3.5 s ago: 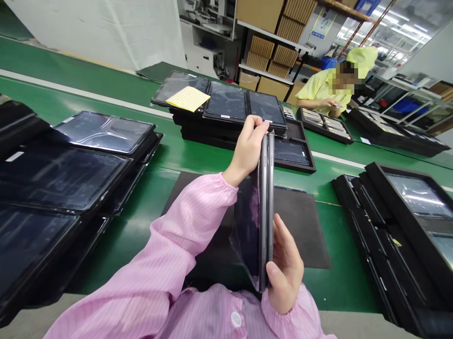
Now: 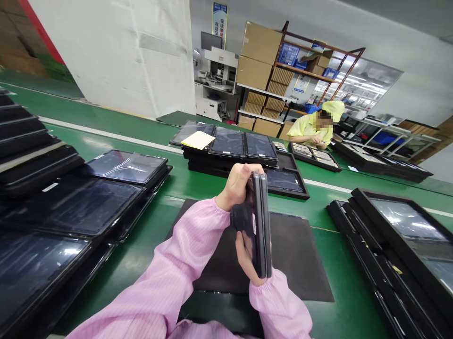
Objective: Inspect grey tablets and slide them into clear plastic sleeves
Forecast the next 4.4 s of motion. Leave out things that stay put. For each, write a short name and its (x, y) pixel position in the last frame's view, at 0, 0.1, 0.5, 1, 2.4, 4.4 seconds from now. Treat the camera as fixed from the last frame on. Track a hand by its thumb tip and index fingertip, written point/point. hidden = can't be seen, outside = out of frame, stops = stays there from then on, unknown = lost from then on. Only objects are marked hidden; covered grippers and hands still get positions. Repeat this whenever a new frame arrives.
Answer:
grey tablet: (252, 224) (252, 224) (246, 243) hidden hidden hidden
grey tablet: (265, 224) (266, 224) (254, 246) (223, 231) (222, 220) (292, 246)
clear plastic sleeve: hidden hidden hidden (223, 226) (189, 232) (292, 246)
left hand: (251, 163)/(259, 189) (251, 163)/(259, 190) (234, 191)/(248, 206) (194, 251)/(210, 236) (213, 257)/(215, 237) unknown

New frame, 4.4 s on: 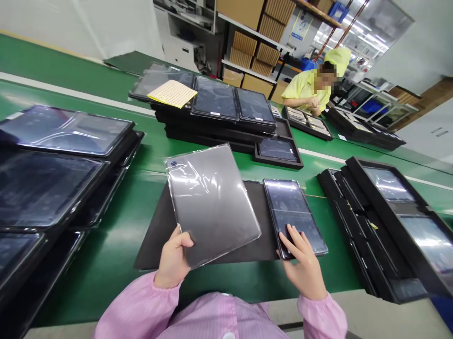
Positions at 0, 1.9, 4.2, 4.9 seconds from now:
grey tablet: hidden (226, 209) (239, 220) (230, 212)
grey tablet: (293, 217) (276, 210) stops
clear plastic sleeve: (293, 217) (276, 210) stops
clear plastic sleeve: hidden (183, 226) (210, 262) (217, 263)
right hand: (283, 249)/(276, 234) (179, 284)/(182, 301) (210, 226)/(193, 198) (242, 206)/(227, 176)

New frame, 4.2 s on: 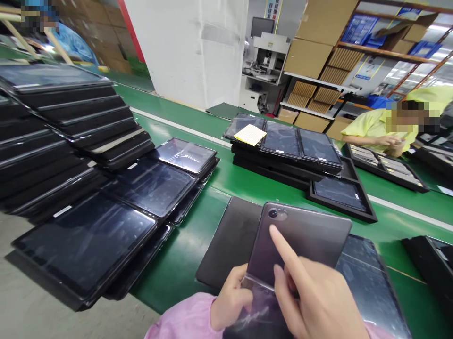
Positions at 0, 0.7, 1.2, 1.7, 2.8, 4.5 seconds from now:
grey tablet: (297, 268) (288, 255) (281, 253) (298, 268) (296, 271) (304, 273)
grey tablet: (368, 282) (368, 282) (368, 282) (368, 282) (356, 286) (377, 296)
clear plastic sleeve: (368, 282) (368, 282) (368, 282) (368, 282) (356, 286) (377, 296)
clear plastic sleeve: (262, 306) (271, 313) (282, 273) (298, 268) (296, 271) (304, 273)
left hand: (248, 309)/(258, 292) (250, 294)/(260, 279) (249, 281)/(255, 266) (255, 279)/(269, 250) (289, 257)/(275, 236) (279, 253)/(276, 238)
right hand: (281, 268)/(268, 231) (312, 256)/(299, 218) (298, 259)/(299, 238) (325, 257)/(314, 245) (385, 304)/(379, 286) unknown

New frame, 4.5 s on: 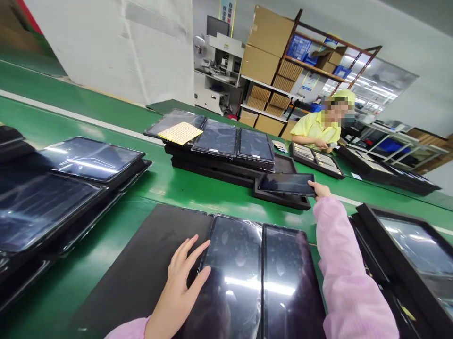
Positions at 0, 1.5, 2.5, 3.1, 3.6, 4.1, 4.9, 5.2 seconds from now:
grey tablet: (230, 278) (154, 260) hidden hidden (388, 216) (403, 212) (405, 213) (410, 215)
grey tablet: (290, 282) (290, 282) (241, 291) (383, 294) outside outside outside outside
grey tablet: hidden (295, 287) (308, 294) outside outside outside outside outside
black foam sheet: (166, 264) (199, 275) (222, 289) (352, 299) (444, 306) (440, 290) stops
clear plastic sleeve: (290, 282) (290, 282) (241, 291) (383, 294) outside outside outside outside
clear plastic sleeve: (230, 278) (151, 266) hidden hidden (402, 221) (427, 220) (425, 220) (432, 222)
left hand: (203, 264)/(207, 246) (137, 270)/(145, 247) unknown

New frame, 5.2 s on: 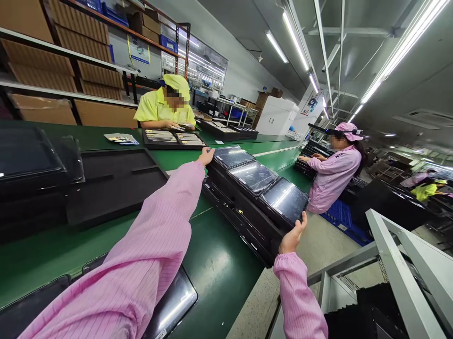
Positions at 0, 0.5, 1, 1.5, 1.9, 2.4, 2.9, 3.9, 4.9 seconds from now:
left hand: (212, 148)/(208, 148) (213, 153)/(206, 157) (218, 151)/(209, 159) (67, 326)/(80, 292) unknown
right hand: (298, 220)/(305, 210) (269, 222)/(290, 217) (270, 223)/(286, 222) (245, 267)/(263, 251) (159, 274)/(173, 255) outside outside outside unknown

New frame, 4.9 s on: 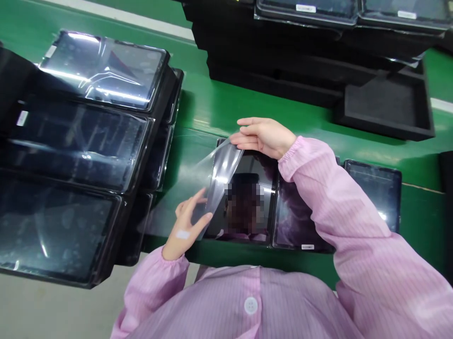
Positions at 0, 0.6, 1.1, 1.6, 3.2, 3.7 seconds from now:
clear plastic sleeve: (209, 184) (209, 176) (238, 196) (247, 183) stops
clear plastic sleeve: (297, 212) (297, 212) (297, 212) (315, 207) (277, 232) (318, 230)
left hand: (208, 210)/(205, 190) (207, 209)/(208, 192) (208, 211)/(209, 192) (262, 219)/(276, 201) (260, 228)/(260, 207) (262, 196)/(256, 190)
right hand: (242, 131)/(235, 124) (249, 132)/(247, 132) (306, 136)/(302, 128) (330, 162)/(322, 156) (290, 287)/(274, 316) (334, 259)/(352, 228)

